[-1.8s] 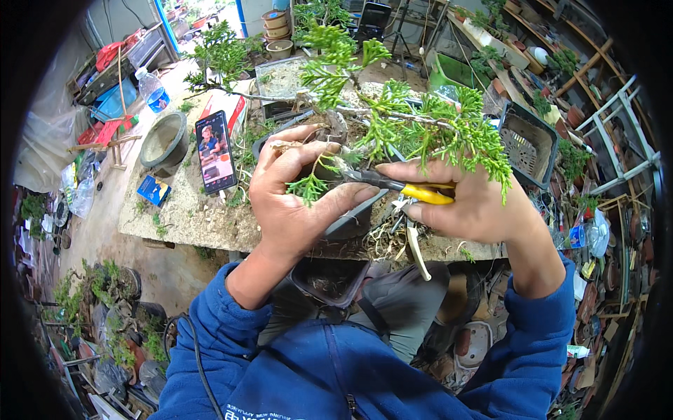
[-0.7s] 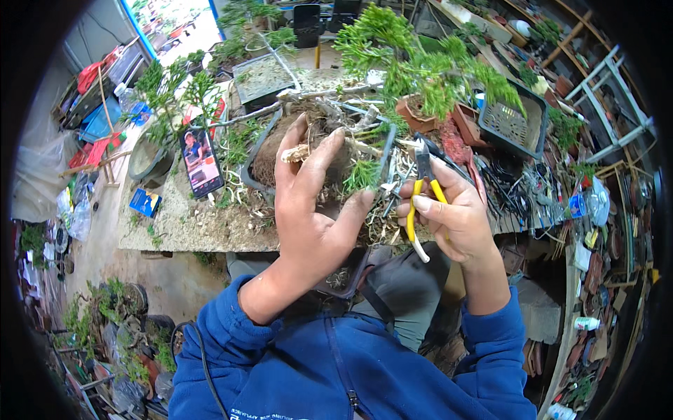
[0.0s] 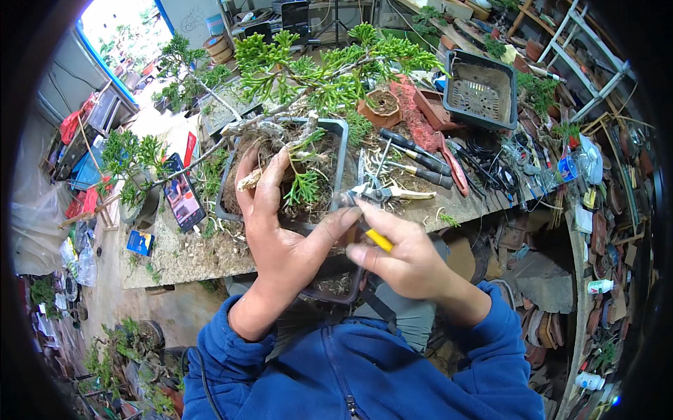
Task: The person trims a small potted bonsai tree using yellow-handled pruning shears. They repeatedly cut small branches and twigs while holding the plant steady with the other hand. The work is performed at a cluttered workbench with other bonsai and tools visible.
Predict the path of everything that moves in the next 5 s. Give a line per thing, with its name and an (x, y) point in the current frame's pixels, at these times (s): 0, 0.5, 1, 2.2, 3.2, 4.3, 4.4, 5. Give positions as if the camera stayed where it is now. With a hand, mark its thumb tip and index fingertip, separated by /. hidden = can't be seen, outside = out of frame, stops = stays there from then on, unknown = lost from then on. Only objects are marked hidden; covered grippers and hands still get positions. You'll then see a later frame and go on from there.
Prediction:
yellow-handled pruning shears: (368, 231) (368, 207) (334, 221) (307, 204) (312, 241) (308, 226) (306, 231) (320, 225)
juniper bonsai in a gray square pot: (286, 147) (286, 145) (286, 144) (286, 143) (271, 153) stops
left hand: (342, 212)/(287, 154) (287, 200)/(283, 152) (279, 205)/(285, 156) (306, 204)/(275, 159) (276, 197)/(262, 160) (291, 202)/(271, 153) (288, 203)/(270, 153) (319, 201)/(273, 155)
right hand: (356, 249)/(344, 196) (381, 205)/(335, 188) (347, 201)/(303, 207) (306, 222)/(309, 168) (307, 254)/(293, 202) (299, 226)/(289, 178) (298, 229)/(284, 182) (312, 230)/(296, 197)

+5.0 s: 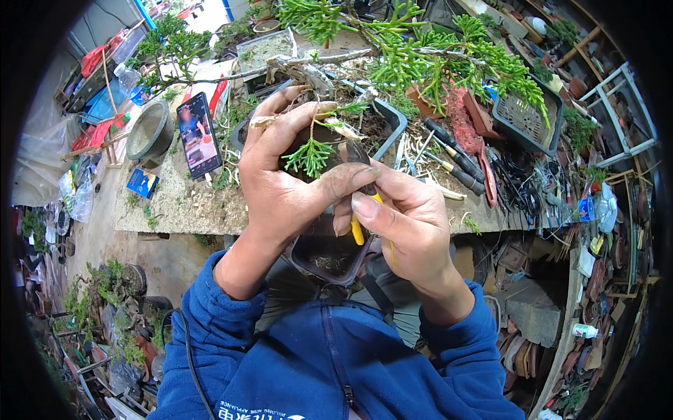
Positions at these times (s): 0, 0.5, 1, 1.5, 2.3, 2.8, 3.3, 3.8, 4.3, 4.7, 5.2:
yellow-handled pruning shears: (363, 199) (366, 204) (347, 207) (362, 205) (359, 200) (357, 203) (366, 191) (386, 203) (371, 210) (375, 234) (377, 296)
juniper bonsai in a gray square pot: (322, 110) (322, 108) (322, 108) (320, 105) (320, 104) (322, 102) (321, 100) (315, 103) (312, 103) (309, 98) (298, 100)
left hand: (365, 174)/(326, 111) (362, 175)/(323, 114) (341, 167)/(323, 111) (347, 178)/(322, 112) (353, 178)/(320, 112) (346, 178)/(322, 113) (364, 180)/(325, 112) (365, 174)/(339, 112) (352, 177)/(338, 113) (342, 159)/(337, 115) (309, 150)/(300, 102)
right hand: (355, 203)/(340, 163) (357, 203)/(340, 168) (323, 198)/(326, 163) (341, 211)/(337, 155) (336, 195)/(348, 152) (337, 204)/(340, 152) (357, 202)/(344, 157) (362, 202)/(366, 163) (346, 212)/(345, 183) (366, 251)/(349, 207) (364, 308)/(365, 285)

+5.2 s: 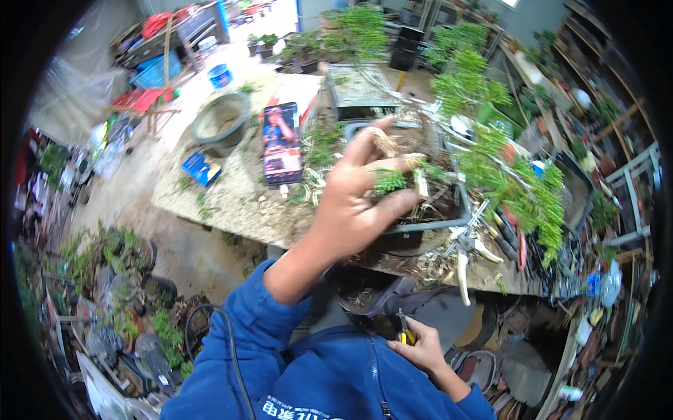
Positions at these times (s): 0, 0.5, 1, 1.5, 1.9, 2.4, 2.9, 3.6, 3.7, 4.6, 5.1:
yellow-handled pruning shears: (405, 333) (418, 306) (423, 244) (424, 238) (436, 233) (433, 240) (435, 232) (450, 223) (446, 224) (436, 242) (433, 232)
juniper bonsai in a gray square pot: (419, 155) (429, 168) (426, 167) (425, 167) (421, 170) (425, 171) stops
left hand: (417, 202)/(419, 158) (420, 237)/(415, 160) (423, 229)/(416, 163) (429, 225)/(415, 167) (426, 209)/(402, 172) (428, 227)/(404, 161) (433, 221)/(411, 163) (434, 204)/(412, 170) (434, 210)/(412, 167) (436, 226)/(416, 164) (439, 218)/(412, 165)
right hand: (391, 342)/(396, 322) (403, 332)/(417, 273) (415, 253)/(429, 212) (419, 252)/(421, 211) (420, 258)/(424, 216) (431, 252)/(438, 212) (437, 241)/(434, 204) (426, 249)/(430, 207) (431, 246)/(437, 214) (432, 253)/(438, 213) (426, 251)/(431, 210)

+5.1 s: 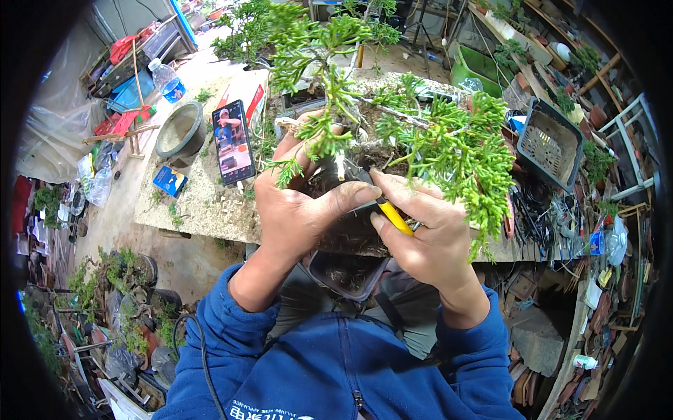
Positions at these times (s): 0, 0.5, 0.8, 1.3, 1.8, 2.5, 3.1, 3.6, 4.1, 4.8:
yellow-handled pruning shears: (384, 205) (387, 214) (385, 214) (419, 195) (381, 203) (427, 183) (475, 210) (462, 229) (406, 406) (402, 354)
left hand: (374, 189)/(343, 137) (375, 202)/(340, 134) (379, 194)/(347, 135) (369, 189)/(331, 142) (359, 193)/(324, 130) (349, 181)/(319, 149) (332, 167)/(295, 118) (316, 168)/(303, 146) (314, 175)/(291, 149) (289, 153)/(292, 140)
right hand: (381, 227)/(376, 182) (386, 226)/(377, 186) (373, 243)/(366, 189) (393, 221)/(395, 179) (382, 209)/(382, 191) (403, 203)/(411, 161) (469, 212)/(459, 181) (457, 247)/(447, 213) outside/(366, 419) (367, 389)/(372, 355)

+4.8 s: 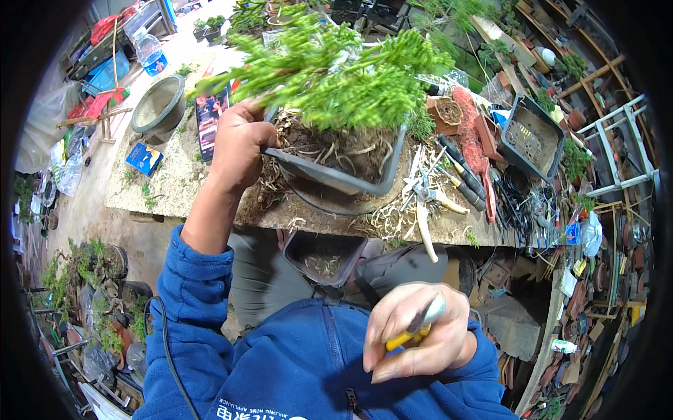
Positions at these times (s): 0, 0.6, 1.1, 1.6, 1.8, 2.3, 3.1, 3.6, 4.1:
yellow-handled pruning shears: (410, 333) (452, 186) (395, 162) (389, 164) (377, 174) (377, 175) (384, 162) (362, 168) (380, 175)
left hand: (276, 127)/(281, 115) (307, 135)/(294, 122) (381, 154)/(346, 128) (382, 147)/(347, 132) (376, 146)/(354, 134) (374, 150)/(349, 124) (377, 141)/(353, 125) (356, 145)/(345, 127) (347, 135)/(327, 125)
right hand: (374, 374)/(380, 336) (454, 202)/(414, 163) (379, 182)/(360, 158) (375, 180)/(370, 140) (370, 174)/(371, 133) (369, 190)/(366, 156) (373, 174)/(365, 138) (363, 172)/(361, 135) (378, 179)/(364, 131)

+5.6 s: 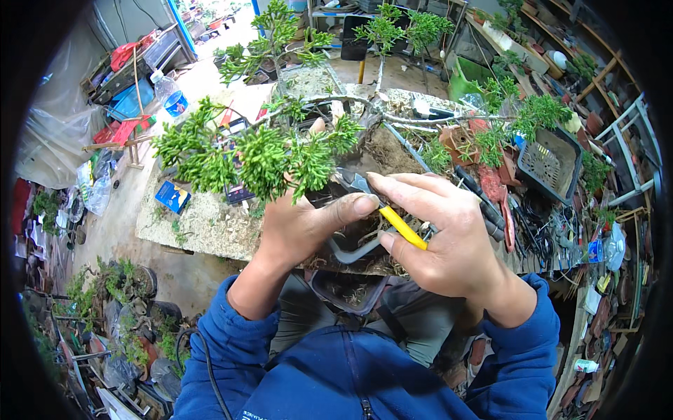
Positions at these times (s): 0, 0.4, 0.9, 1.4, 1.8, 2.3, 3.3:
yellow-handled pruning shears: (386, 211) (392, 206) (386, 200) (389, 202) (385, 202) (405, 194) (389, 229)
left hand: (373, 202)/(362, 180) (373, 199)/(342, 147) (376, 198)/(334, 135) (377, 205)/(328, 123) (378, 193)/(329, 127) (383, 194)/(324, 132) (377, 218)/(373, 200)
right hand: (393, 236)/(376, 176) (404, 221)/(375, 177) (409, 210)/(370, 190) (394, 234)/(365, 174) (383, 225)/(365, 174) (391, 214)/(395, 164) (378, 258)/(379, 189)

